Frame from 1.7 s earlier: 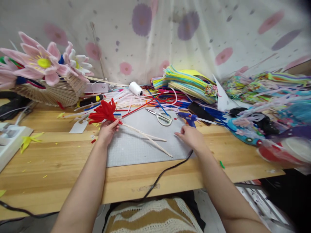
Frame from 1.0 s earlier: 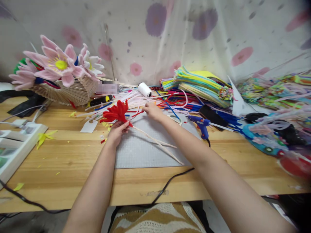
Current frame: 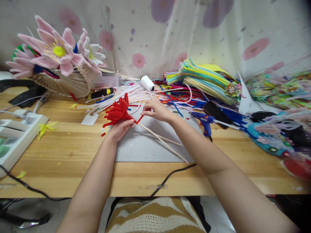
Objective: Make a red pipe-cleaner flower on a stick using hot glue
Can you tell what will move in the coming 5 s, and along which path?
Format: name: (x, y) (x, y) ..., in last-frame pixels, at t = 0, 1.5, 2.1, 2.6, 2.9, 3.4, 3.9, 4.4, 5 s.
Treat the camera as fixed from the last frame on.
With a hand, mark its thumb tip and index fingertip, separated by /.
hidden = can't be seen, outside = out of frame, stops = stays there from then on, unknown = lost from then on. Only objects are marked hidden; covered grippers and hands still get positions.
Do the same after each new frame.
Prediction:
red pipe-cleaner flower with pale stems: (118, 112) (119, 112) (114, 115) (111, 115) (111, 114) (107, 113) (107, 117) (109, 119) (110, 119)
red pipe cleaner strand: (140, 118) (140, 118) (139, 118) (136, 122) (137, 122) (146, 123) (136, 117) (137, 116) (138, 124)
left hand: (134, 120)/(133, 118) (136, 123)/(134, 118) (135, 122)/(132, 118) (134, 120)/(128, 115) (133, 118)/(128, 114) (130, 114)/(124, 113) (129, 115)/(125, 115) (135, 120)/(129, 117) (135, 121)/(129, 117)
right hand: (140, 115)/(144, 114) (138, 115)/(142, 114) (138, 114)/(143, 116) (135, 122)/(138, 127) (135, 121)/(139, 128) (149, 106)/(148, 108) (136, 119)/(136, 121) (139, 113)/(138, 116) (139, 128)/(138, 134)

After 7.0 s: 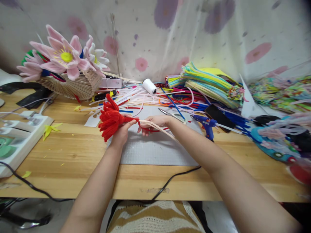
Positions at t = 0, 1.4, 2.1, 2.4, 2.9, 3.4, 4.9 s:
red pipe-cleaner flower with pale stems: (112, 118) (122, 108) (122, 112) stops
left hand: (135, 121)/(129, 117) (138, 123)/(138, 115) (135, 118)/(136, 117) stops
right hand: (140, 126)/(139, 132) (144, 124)/(144, 126) (142, 124)/(142, 126) (141, 124)/(141, 126) (141, 126)/(141, 128) (141, 125)/(140, 127) (141, 127)/(139, 129)

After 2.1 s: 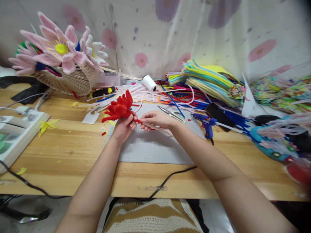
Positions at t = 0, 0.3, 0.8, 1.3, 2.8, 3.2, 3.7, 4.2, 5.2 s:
red pipe-cleaner flower with pale stems: (121, 109) (120, 108) (121, 108) (121, 108) (121, 108) (121, 108) (120, 107) (118, 108) (111, 113)
red pipe cleaner strand: (150, 128) (149, 127) (149, 127) (147, 126) (143, 125) (138, 123) (139, 122) (140, 121) (155, 108)
left hand: (134, 115)/(135, 115) (134, 115)/(135, 114) (136, 115)/(136, 116) (136, 114)/(135, 115) (136, 114)/(135, 116) (135, 114)/(134, 116) (135, 113)/(133, 116) (134, 113)/(133, 113) (131, 114)/(127, 112)
right hand: (141, 121)/(141, 123) (140, 122)/(140, 123) (140, 123)/(140, 126) (140, 123)/(139, 125) (139, 125)/(138, 127) (139, 126)/(138, 127) (139, 126)/(138, 126) (141, 129)/(134, 121) (142, 121)/(140, 118)

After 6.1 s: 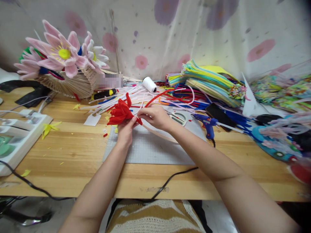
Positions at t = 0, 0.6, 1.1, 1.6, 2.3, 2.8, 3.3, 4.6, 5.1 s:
red pipe-cleaner flower with pale stems: (121, 112) (114, 113) (114, 116) (114, 112) (112, 115) (114, 111) (110, 113) (110, 111) (112, 116)
red pipe cleaner strand: (153, 100) (146, 110) (134, 126) (142, 117) (132, 125) (143, 115) (134, 128) (140, 117) (137, 126)
left hand: (137, 117)/(133, 116) (132, 114)/(130, 115) (131, 115)/(127, 114) (134, 116)/(130, 114) (129, 115)/(124, 114) (133, 115)/(129, 114) (128, 114)/(122, 114) stops
right hand: (140, 115)/(138, 117) (140, 121)/(139, 126) (132, 131)/(132, 136) (141, 116)/(141, 120) (133, 134)/(133, 139) (146, 113)/(146, 118) (135, 140)/(136, 144) (145, 114)/(144, 119) (137, 137)/(136, 140)

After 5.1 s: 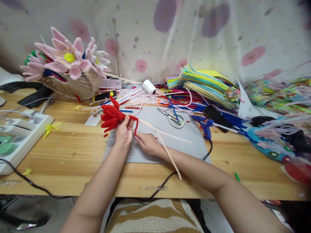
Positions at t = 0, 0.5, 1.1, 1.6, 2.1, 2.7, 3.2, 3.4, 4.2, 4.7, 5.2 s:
red pipe-cleaner flower with pale stems: (113, 116) (112, 110) (113, 113) (112, 115) (115, 112) (117, 113) (120, 114) (120, 111) (119, 108) (118, 108) (124, 106)
red pipe cleaner strand: (137, 126) (144, 116) (140, 118) (135, 127) (145, 116) (141, 123) (144, 130) (141, 131) (137, 140) (135, 139) (131, 142)
left hand: (130, 115)/(125, 116) (131, 115)/(127, 115) (129, 115)/(124, 114) (128, 114)/(123, 116) (132, 115)/(127, 115) (133, 116)/(127, 115) (137, 117)/(131, 117) (136, 116)/(131, 117) (132, 115)/(123, 119) (132, 115)/(122, 119) (134, 116)/(125, 118)
right hand: (136, 137)/(136, 140) (149, 112)/(148, 116) (144, 117)/(142, 120) (135, 137)/(135, 138) (149, 110)/(149, 113) (146, 124)/(144, 128) (144, 136)/(145, 138) (140, 141)/(141, 143) (146, 150)/(145, 143) (170, 106)/(166, 107) (134, 128)/(137, 130)

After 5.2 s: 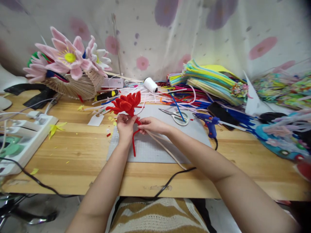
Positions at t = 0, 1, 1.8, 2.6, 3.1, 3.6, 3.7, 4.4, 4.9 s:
red pipe-cleaner flower with pale stems: (126, 105) (123, 110) (123, 108) (122, 110) (114, 109) (106, 110) (108, 110) (104, 111) (111, 110)
red pipe cleaner strand: (134, 141) (152, 141) (149, 118) (145, 121) (145, 114) (137, 121) (139, 119) (136, 118) (138, 121)
left hand: (136, 115)/(127, 117) (145, 120)/(144, 120) (143, 121)/(140, 120) (139, 118)/(136, 118) (137, 117)/(134, 117) (131, 114)/(128, 115) stops
right hand: (137, 128)/(139, 130) (144, 124)/(144, 128) (153, 113)/(153, 118) (148, 121)/(149, 126) (148, 110)/(147, 114) (139, 130)/(138, 135) (141, 121)/(141, 125) (137, 124)/(136, 130) (140, 125)/(142, 131)

